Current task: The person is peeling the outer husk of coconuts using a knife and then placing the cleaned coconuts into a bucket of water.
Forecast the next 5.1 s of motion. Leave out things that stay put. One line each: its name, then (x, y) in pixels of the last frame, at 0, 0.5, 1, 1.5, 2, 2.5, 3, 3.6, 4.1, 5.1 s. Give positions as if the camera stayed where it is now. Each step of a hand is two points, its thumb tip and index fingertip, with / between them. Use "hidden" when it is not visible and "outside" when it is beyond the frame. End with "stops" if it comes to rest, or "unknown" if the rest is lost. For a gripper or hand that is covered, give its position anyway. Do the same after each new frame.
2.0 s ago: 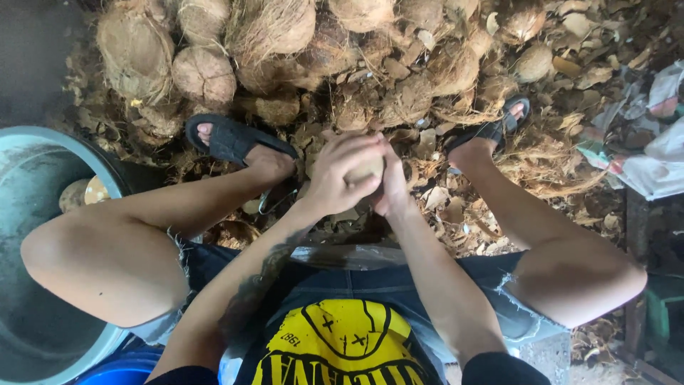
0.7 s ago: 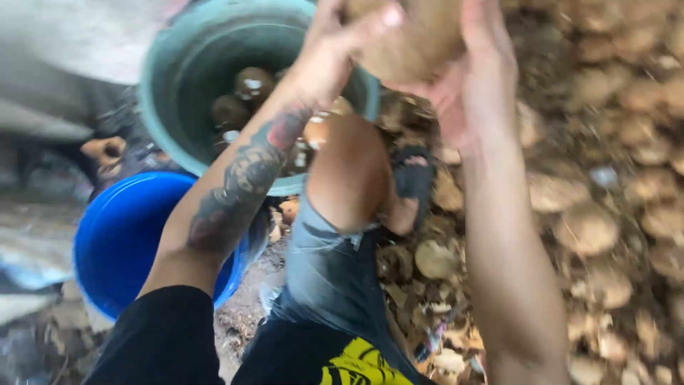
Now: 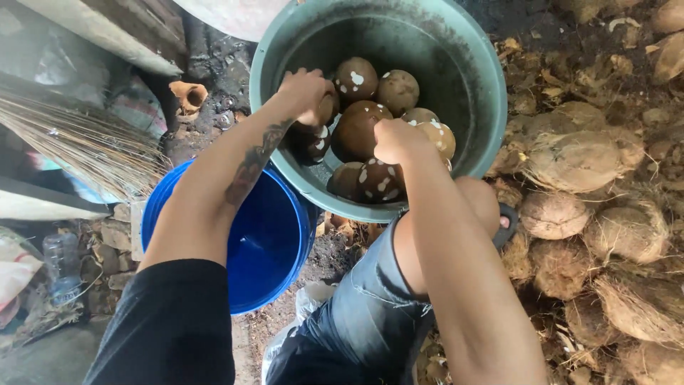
fibrous brown coconut: (550, 383) (550, 383) (550, 383) (550, 383) (550, 383) (547, 380) outside (521, 359) (496, 353) (508, 382)
left hand: (318, 127)/(333, 91) (319, 113)/(328, 78) (465, 59)/(471, 27) outside outside/(656, 382) (577, 344)/(580, 314) outside/(573, 367) (527, 381)/(551, 344) (496, 332)/(503, 312) outside
right hand: (390, 149)/(386, 155) (398, 148)/(393, 147) (622, 114)/(621, 113) outside outside (498, 356)/(538, 357) outside outside/(517, 383) outside/(539, 380) outside/(527, 382)

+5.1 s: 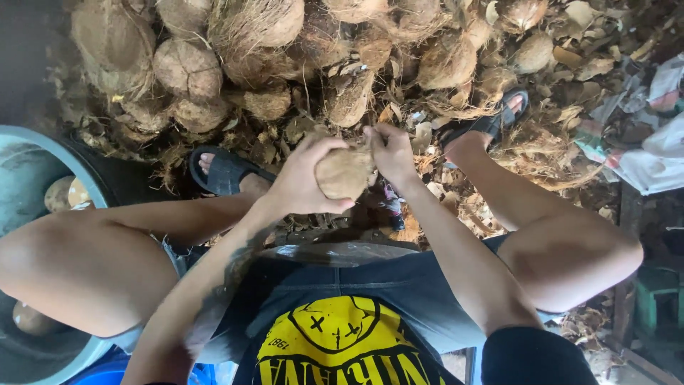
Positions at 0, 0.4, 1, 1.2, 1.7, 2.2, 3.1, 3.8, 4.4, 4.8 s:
fibrous brown coconut: (341, 171) (331, 174) (331, 165) (339, 166) (346, 178) (330, 156) (333, 158) (347, 176) (345, 174) (350, 184)
tuft of coconut husk fiber: hidden hidden (376, 129) (381, 130) (426, 112) (630, 85) hidden hidden hidden hidden
left hand: (349, 204)/(346, 144) (346, 201)/(336, 143) (340, 184)/(328, 117) (362, 190)/(334, 133) (350, 208)/(347, 139) (296, 138)/(331, 133) (328, 139)/(322, 122) (346, 191)/(342, 148) (353, 200)/(354, 142) (332, 203)/(371, 140)
right hand: (366, 133)/(359, 141) (350, 145)/(351, 153) (347, 126)/(351, 118) (357, 124)/(364, 124) (413, 94)/(406, 102) (655, 78)/(660, 50) (343, 142)/(343, 117) (362, 165)/(360, 170) (355, 168)/(362, 175) (471, 127)/(487, 117)

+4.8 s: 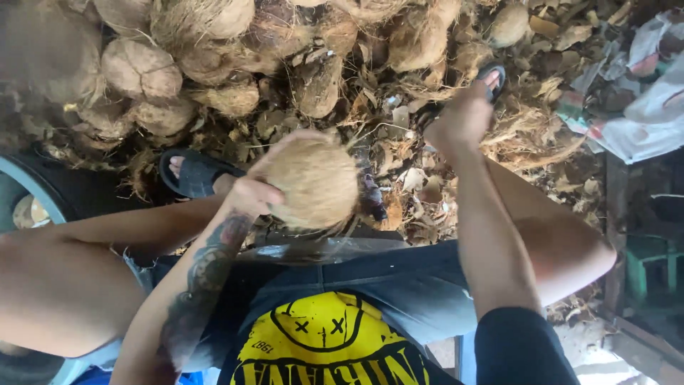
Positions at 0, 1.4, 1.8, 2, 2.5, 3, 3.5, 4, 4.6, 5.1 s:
fibrous brown coconut: (310, 182) (268, 150) (269, 145) (273, 150) (274, 155) (273, 150) (261, 144) (270, 146) (267, 148) (265, 150)
curved knife with pink handle: (369, 187) (320, 205) (334, 220) (314, 210) (316, 204) (331, 208) (309, 196) (328, 197) (318, 199) (358, 244)
left hand: (292, 204)/(331, 132) (242, 119)/(265, 117) (236, 122)/(259, 124) (247, 127)/(271, 125) (254, 123)/(273, 124) (239, 122)/(266, 118) (236, 121)/(264, 119) (247, 120)/(269, 123) (239, 121)/(271, 121) (234, 122)/(265, 122)
right hand: (447, 108)/(461, 96) (325, 232)/(323, 234) (317, 229)/(322, 227) (317, 258)/(319, 255) (329, 239)/(330, 245) (337, 232)/(333, 244) (320, 231)/(323, 224) (313, 230)/(308, 231) (321, 236)/(319, 227) (314, 230)/(310, 228)

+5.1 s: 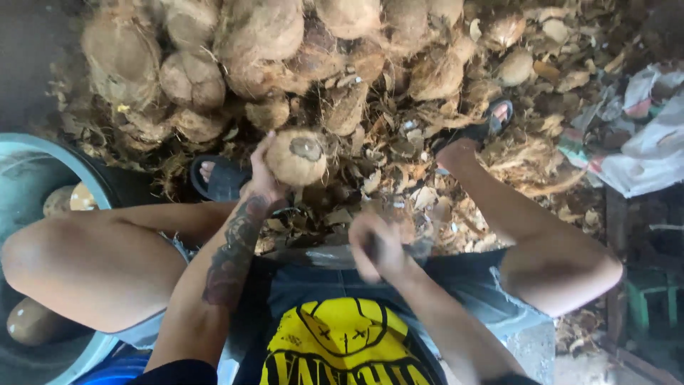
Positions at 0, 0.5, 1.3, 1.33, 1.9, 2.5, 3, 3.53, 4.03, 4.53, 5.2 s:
curved knife with pink handle: (385, 244) (470, 288) (355, 201) (358, 196) (353, 194) (355, 196) (349, 204) (352, 197) (419, 288) (385, 200) (393, 268)
left hand: (272, 130)/(297, 133) (272, 131)/(292, 131) (265, 131)/(285, 127) (265, 130)/(284, 125) (281, 137)/(295, 131) (270, 129)/(296, 130) (268, 130)/(295, 131) (267, 125)/(296, 127) (268, 122)/(296, 128) (284, 137)/(302, 139) (285, 143)/(300, 143)
right hand: (342, 231)/(337, 229) (367, 239)/(362, 241) (353, 241)/(352, 243) (356, 233)/(355, 237) (354, 234)/(352, 243) (353, 231)/(354, 246) (352, 238)/(353, 247) (349, 226)/(354, 238) (348, 256)/(347, 265) (352, 249)/(356, 253) (343, 258)/(341, 261)

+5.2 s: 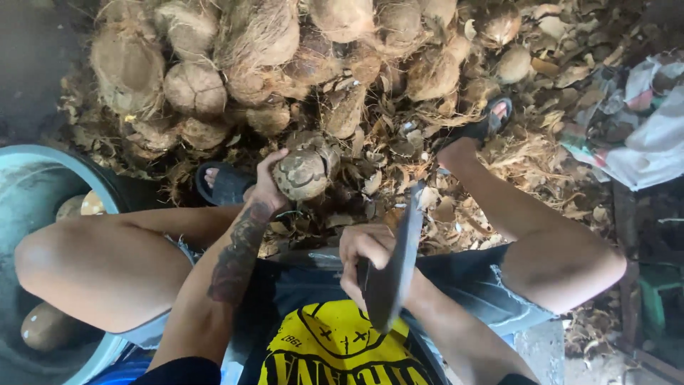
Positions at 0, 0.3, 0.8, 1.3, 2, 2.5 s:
fibrous brown coconut: (302, 171) (291, 143) (304, 157) (299, 154) (303, 158) (297, 152)
curved knife with pink handle: (395, 267) (359, 198) (344, 201) (369, 228) (346, 201) (342, 193)
left hand: (290, 149)/(304, 149) (258, 121)/(283, 114) (290, 140)/(292, 137) (280, 140)/(291, 137) (284, 136)/(296, 134) (271, 131)/(296, 131)
right hand: (345, 258)/(343, 261) (355, 236)/(353, 235) (342, 235)/(345, 244) (348, 240)/(354, 247) (344, 232)/(346, 241) (347, 227)/(346, 226)

